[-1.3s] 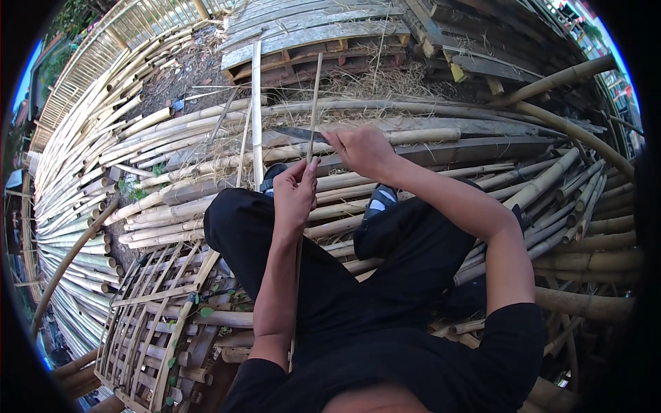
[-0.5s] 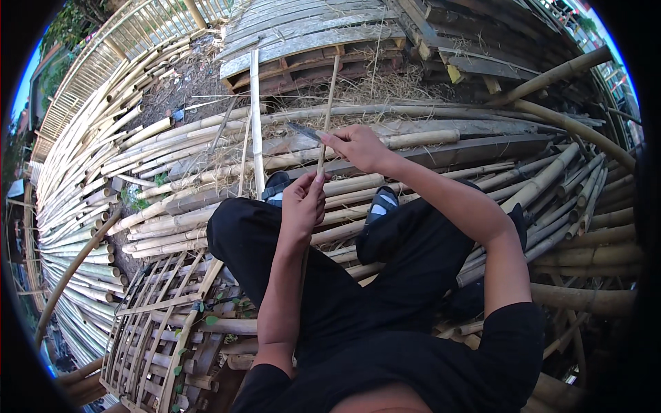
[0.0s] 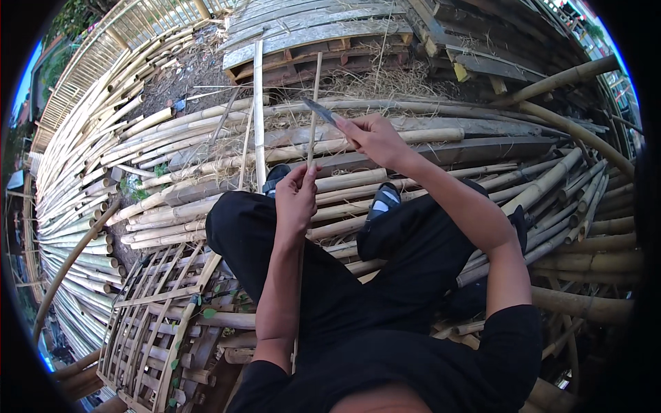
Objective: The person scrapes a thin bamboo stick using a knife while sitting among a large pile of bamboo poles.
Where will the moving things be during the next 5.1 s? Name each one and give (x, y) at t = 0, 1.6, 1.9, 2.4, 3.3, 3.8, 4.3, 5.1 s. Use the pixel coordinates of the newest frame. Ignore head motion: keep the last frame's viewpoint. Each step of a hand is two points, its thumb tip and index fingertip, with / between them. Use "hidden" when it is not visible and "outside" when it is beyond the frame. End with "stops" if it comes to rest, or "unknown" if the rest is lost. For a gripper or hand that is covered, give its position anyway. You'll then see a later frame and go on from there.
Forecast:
thin bamboo stick: (310, 159) (316, 159) (323, 158) (316, 160) (322, 157) (327, 159) (322, 160) (318, 160)
knife with dark handle: (337, 123) (328, 143) (324, 141) (379, 103) (348, 99) (349, 93) (344, 99) (338, 104)
left hand: (316, 167)/(323, 167) (321, 167)/(330, 166) (326, 168)/(335, 166) (322, 168)/(327, 167) (327, 169)/(332, 160) (328, 171)/(325, 158) (324, 171)/(320, 158) (319, 172)/(314, 158)
right hand: (338, 124)/(353, 148) (323, 150)/(334, 139) (324, 140)/(346, 156) (359, 104)/(374, 108) (348, 102)/(349, 100) (353, 96)/(363, 110) (345, 106)/(356, 111) (337, 115)/(348, 119)

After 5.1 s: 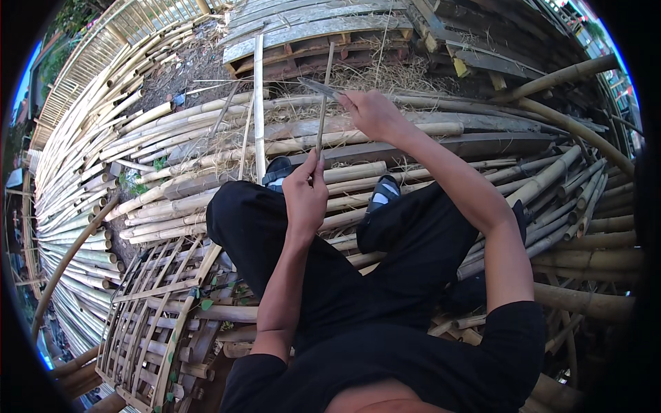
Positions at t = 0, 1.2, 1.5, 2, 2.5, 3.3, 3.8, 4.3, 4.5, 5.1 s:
knife with dark handle: (338, 96) (327, 121) (329, 116) (336, 104) (327, 119) (326, 117) (328, 108) (322, 131) (320, 131) (321, 126)
right hand: (337, 106)/(348, 111) (333, 118)/(346, 125) (335, 119)/(346, 125) (334, 117)/(344, 125) (332, 120)/(345, 129) (330, 114)/(344, 125) (328, 126)/(337, 130) (327, 128)/(337, 135) (325, 133)/(334, 139) (320, 128)/(334, 135)

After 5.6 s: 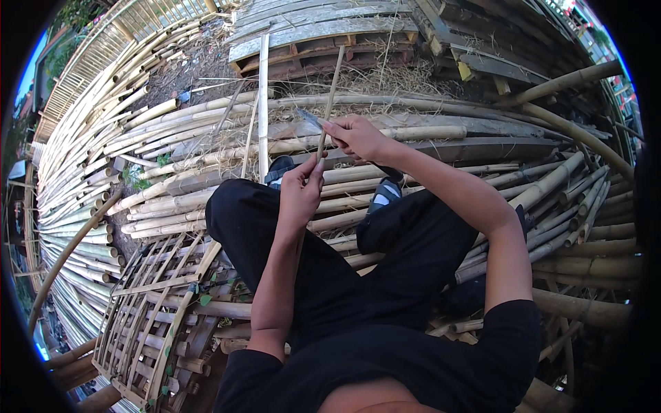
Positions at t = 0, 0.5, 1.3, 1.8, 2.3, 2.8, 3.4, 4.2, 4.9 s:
thin bamboo stick: (320, 154) (318, 154) (321, 153) (321, 155) (322, 155) (322, 155) (313, 154) (318, 164) (308, 173)
knife with dark handle: (322, 127) (321, 131) (325, 132) (325, 133) (325, 137) (327, 137) (330, 123) (354, 123) (357, 124)
left hand: (323, 165)/(329, 158) (322, 166)/(327, 157) (324, 163)/(333, 155) (324, 166)/(332, 158) (325, 167)/(333, 159) (325, 165)/(333, 157) (317, 162)/(324, 156) (323, 172)/(329, 163) (323, 197)/(319, 199)
right hand: (324, 124)/(344, 147) (323, 133)/(335, 139) (326, 127)/(347, 150) (326, 130)/(349, 152) (323, 135)/(343, 152) (328, 130)/(352, 154) (335, 117)/(361, 147) (350, 128)/(345, 137) (349, 134)/(360, 145)

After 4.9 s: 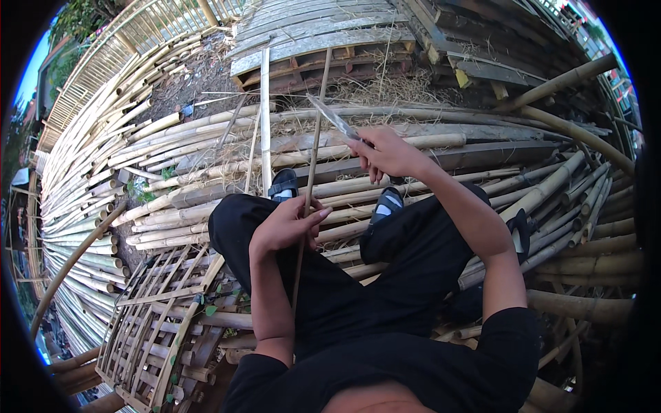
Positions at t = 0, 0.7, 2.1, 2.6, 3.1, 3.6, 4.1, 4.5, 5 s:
thin bamboo stick: (310, 186) (307, 161) (315, 167) (314, 171) (327, 174) (331, 152) (337, 149) (332, 151) (327, 155)
knife with dark handle: (356, 136) (341, 135) (343, 133) (345, 127) (377, 96) (350, 125) (358, 139) (353, 147) (370, 111)
left hand: (325, 209)/(321, 211) (307, 169)/(320, 171) (312, 174)/(326, 179) (314, 178)/(324, 182) (327, 182)/(338, 187) (333, 156)/(342, 160) (340, 154)/(347, 154) (334, 154)/(342, 155) (330, 169)/(336, 166)
right hand: (349, 146)/(360, 157) (335, 144)/(354, 142) (341, 136)/(354, 130) (345, 126)/(359, 123) (359, 92)/(366, 112) (342, 133)/(356, 139) (355, 145)/(367, 146) (353, 152)/(363, 151) (377, 118)/(385, 118)

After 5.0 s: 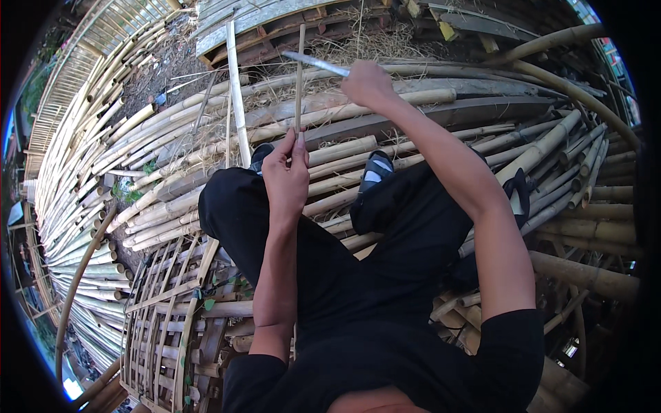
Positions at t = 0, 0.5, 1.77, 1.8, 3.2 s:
thin bamboo stick: (297, 128) (293, 137) (293, 141) (287, 135) (284, 144)
knife with dark handle: (344, 72) (317, 128) (316, 124) (317, 110) (318, 104)
left hand: (303, 143)/(310, 139) (296, 145)/(294, 136) (295, 145)/(300, 137) (294, 146)/(300, 138) (289, 158)/(284, 146)
right hand: (353, 79)/(361, 78) (322, 132)/(332, 128) (323, 111)/(334, 106) (328, 100)/(339, 97) (330, 104)/(337, 101)

